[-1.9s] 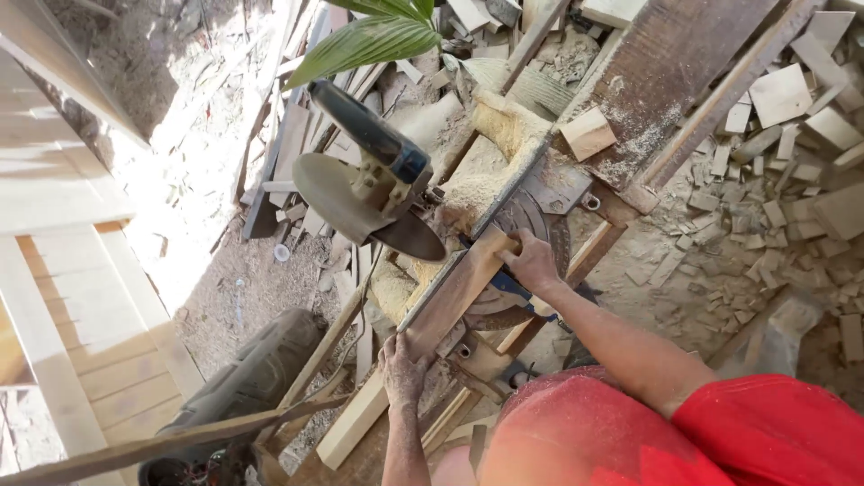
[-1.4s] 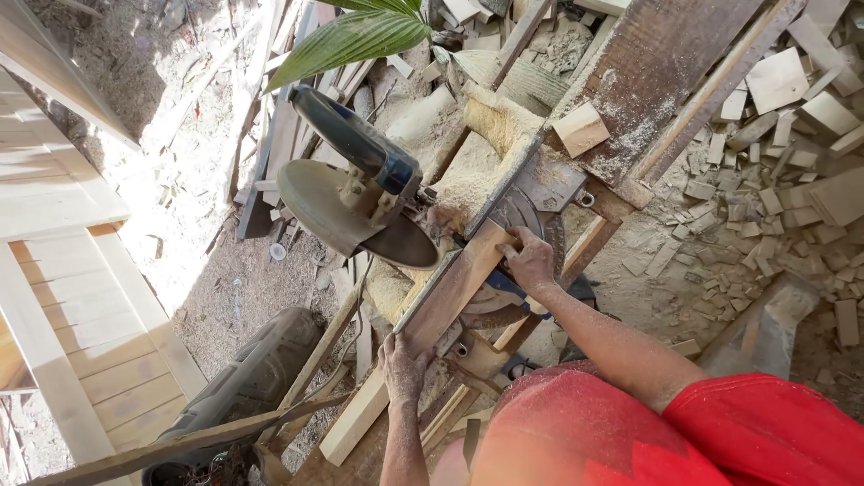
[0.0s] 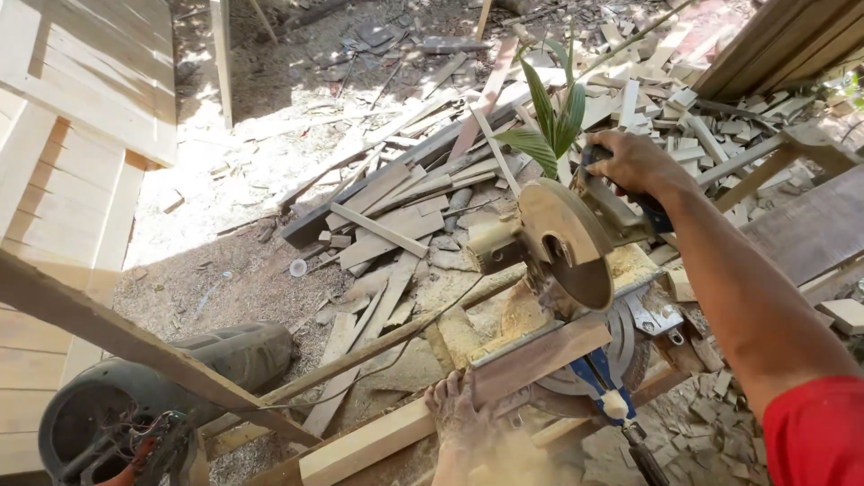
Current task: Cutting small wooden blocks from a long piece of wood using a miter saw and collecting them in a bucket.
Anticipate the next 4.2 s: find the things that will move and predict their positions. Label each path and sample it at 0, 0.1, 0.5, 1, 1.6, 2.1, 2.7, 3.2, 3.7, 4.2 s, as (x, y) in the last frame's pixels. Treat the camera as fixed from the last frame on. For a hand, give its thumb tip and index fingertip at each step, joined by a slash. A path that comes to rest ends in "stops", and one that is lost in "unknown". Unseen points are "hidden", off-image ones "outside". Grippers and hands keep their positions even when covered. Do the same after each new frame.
long wooden plank: (459, 398) (465, 393) (467, 392) (472, 381) (463, 387) (456, 394) (458, 397) (472, 393) (496, 379) (500, 378)
miter saw head: (574, 232) (584, 248) (594, 300) (593, 300) (596, 304) (577, 213) (590, 208) stops
small wooden block: hidden hidden hidden hidden hidden (633, 317) (653, 304) (732, 292) stops
left hand: (496, 405)/(468, 370) (495, 406)/(469, 370) (491, 401)/(465, 364) (493, 399)/(469, 360) (493, 400)/(472, 361) (481, 407)/(457, 371) (460, 423)/(444, 377) (468, 419)/(455, 377) (475, 411)/(463, 366) (477, 411)/(467, 365)
right hand: (591, 171)/(588, 142) (625, 195)/(625, 167) (688, 345)/(720, 330) (682, 354)/(712, 342) (684, 366)/(717, 358) (631, 192)/(632, 152) (643, 301)/(651, 300) (640, 324)/(645, 325) (596, 336)/(604, 327) (598, 334)/(605, 324)

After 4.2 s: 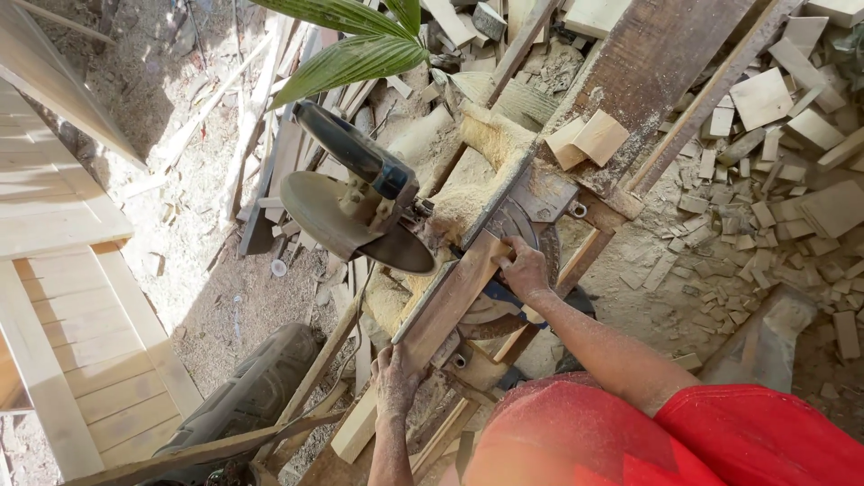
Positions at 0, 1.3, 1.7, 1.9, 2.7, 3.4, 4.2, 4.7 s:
long wooden plank: (421, 346) (416, 386) (431, 374) (429, 373) (427, 367) (415, 374) (424, 360) (435, 345)
miter saw head: (358, 196) (389, 211) (497, 239) (501, 239) (508, 236) (397, 227) (373, 187) (373, 187)
small wooden block: hidden hidden hidden hidden hidden hidden (550, 199) (572, 155)
left hand: (422, 376)/(397, 341) (445, 388)/(402, 367) (448, 378)/(411, 356) (447, 377)/(411, 354) (443, 370)/(410, 348) (438, 369)/(405, 347) (430, 381)/(401, 350) (438, 368)/(410, 339)
right hand: (496, 256)/(503, 239) (375, 138)/(356, 97) (578, 211)/(586, 176) (606, 245)/(621, 223) (611, 261)/(633, 245) (451, 210)/(427, 162) (550, 196)/(562, 194) (523, 253)/(532, 232)

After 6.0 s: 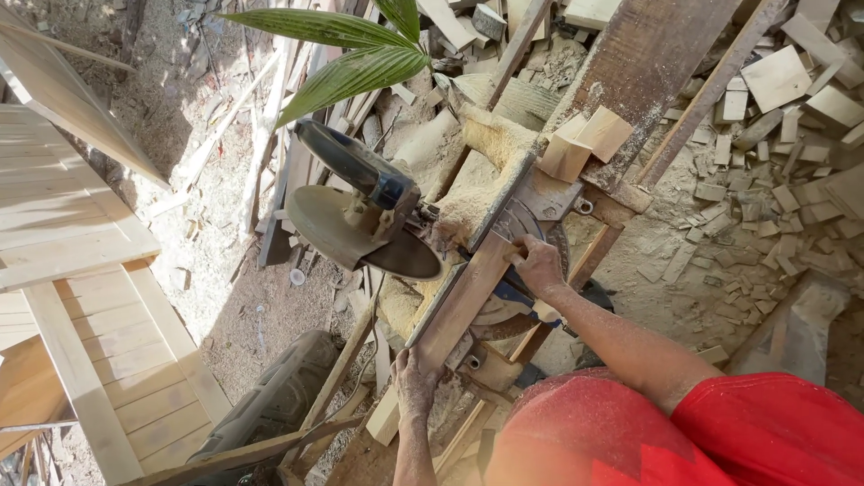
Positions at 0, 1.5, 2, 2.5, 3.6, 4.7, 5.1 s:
long wooden plank: (441, 337) hidden hidden (456, 324) (425, 356) (449, 354) (461, 328)
miter saw head: (362, 209) (392, 217) (448, 248) (464, 230) (415, 239) (378, 192) (378, 192)
right hand: (506, 256)/(516, 245) (348, 154)/(339, 111) (515, 231)/(519, 197) (555, 244)/(568, 224) (477, 224)/(465, 189) (586, 165)/(596, 154) (533, 239)/(541, 225)

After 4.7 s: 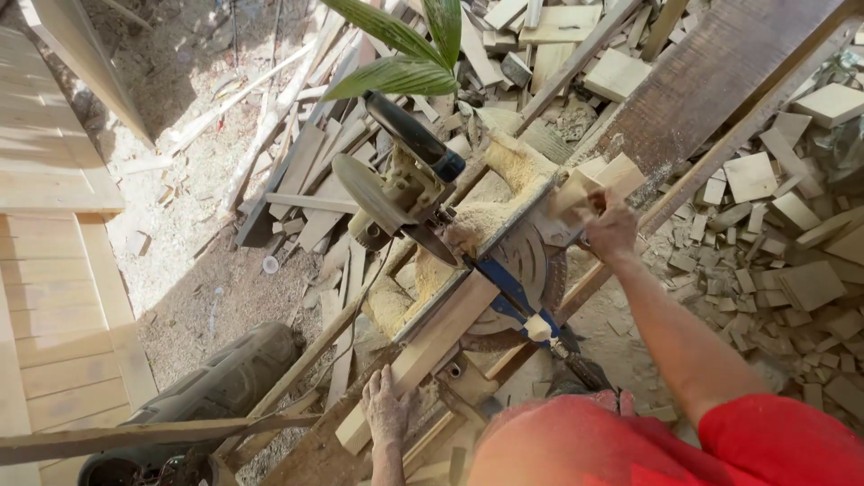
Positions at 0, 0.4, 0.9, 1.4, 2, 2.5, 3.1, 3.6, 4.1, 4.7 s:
long wooden plank: (417, 360) (438, 332) (450, 324) (447, 324) (413, 350) (397, 358) (417, 342) (425, 338) (419, 345) (406, 379)
miter saw head: (396, 186) (396, 186) (396, 186) (396, 186) (406, 198) (440, 220) (473, 248) (481, 250) (448, 231) (413, 182)
left hand: (410, 393)/(385, 364) (429, 368)/(397, 344) (429, 366)/(397, 342) (429, 367)/(398, 341) (433, 362)/(401, 341) (434, 361)/(402, 340) (435, 361)/(403, 340) (437, 358)/(407, 338) (434, 359)/(403, 340) (415, 397)/(381, 376)
right hand: (579, 207)/(590, 200) (520, 265)/(529, 254) (508, 273)/(518, 261) (507, 272)/(518, 259) (393, 144)/(395, 96) (473, 190)/(451, 144) (567, 280)/(575, 261) (573, 286)/(584, 269) (520, 235)/(516, 207) (532, 219)/(531, 206)

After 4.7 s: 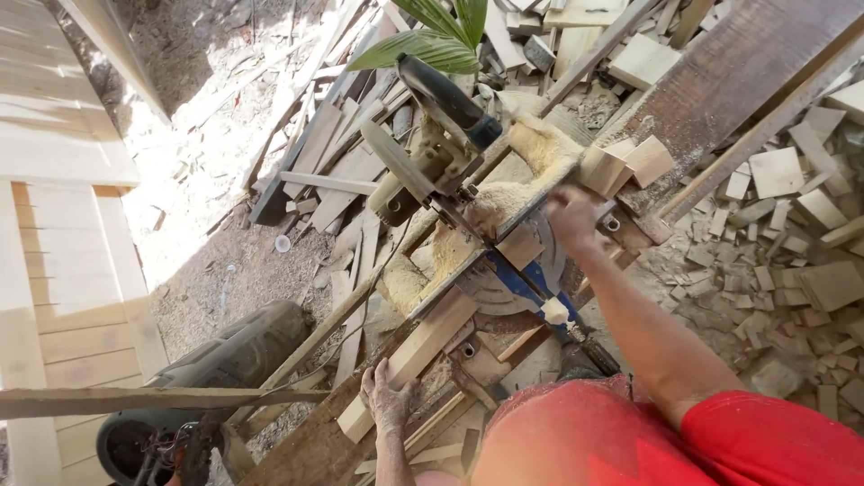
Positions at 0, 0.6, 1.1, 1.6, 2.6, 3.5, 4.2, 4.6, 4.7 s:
long wooden plank: (408, 363) (415, 356) (421, 357) (416, 362) (339, 458) (389, 403) (459, 307) (477, 291) (482, 286)
small wooden block: (621, 150) (621, 150) (611, 166) (611, 187) outside hidden hidden hidden hidden
small wooden block: (649, 161) (649, 161) (623, 160) (623, 184) outside hidden hidden hidden hidden
small wooden block: (609, 169) (609, 169) (603, 173) (605, 191) outside hidden hidden hidden hidden
small wooden block: (598, 174) (598, 174) (597, 182) (600, 197) outside hidden hidden hidden hidden
small wooden block: (520, 246) (620, 181) (602, 194) (599, 204) outside hidden hidden hidden hidden
left hand: (415, 382)/(382, 359) (412, 385)/(379, 362) (421, 380)/(386, 360) (423, 384)/(387, 362) outside (400, 418)/(362, 381) (442, 349)/(420, 317) (444, 357)/(414, 324) (443, 348)/(411, 319)
right hand: (550, 206)/(549, 193) (613, 202)/(622, 187) (605, 209)/(609, 150) (593, 219)/(617, 180) outside (542, 333)/(545, 328) (523, 268)/(529, 255) (533, 256)/(539, 248) (532, 256)/(540, 249)

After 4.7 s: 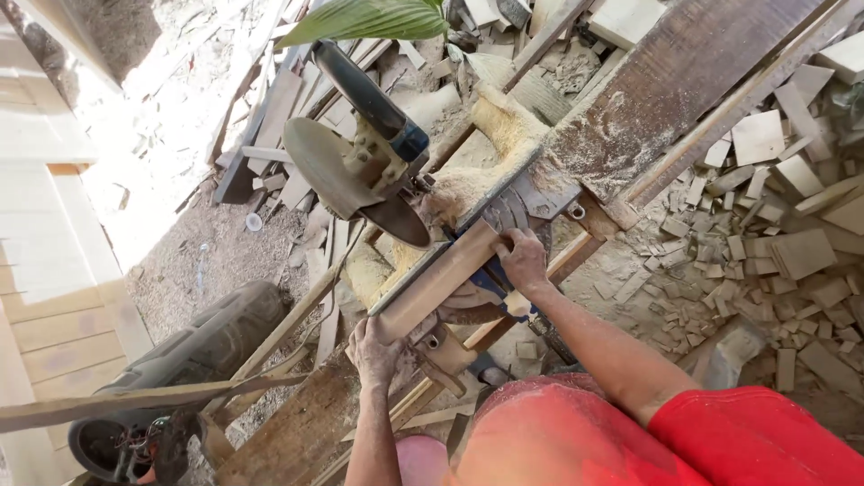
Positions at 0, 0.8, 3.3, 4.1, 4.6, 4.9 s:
long wooden plank: (432, 289) (428, 284) (381, 342) (404, 319) (423, 301) (438, 283)
miter saw head: (358, 153) (358, 153) (488, 214) (373, 140) stops
small wooden block: hidden hidden hidden (483, 241) (570, 172) (584, 154)
right hand: (494, 244)/(502, 236) (493, 236)/(501, 230) (597, 278)/(612, 251) (508, 203)/(506, 194) (567, 185)/(587, 175) (503, 247)/(511, 230)

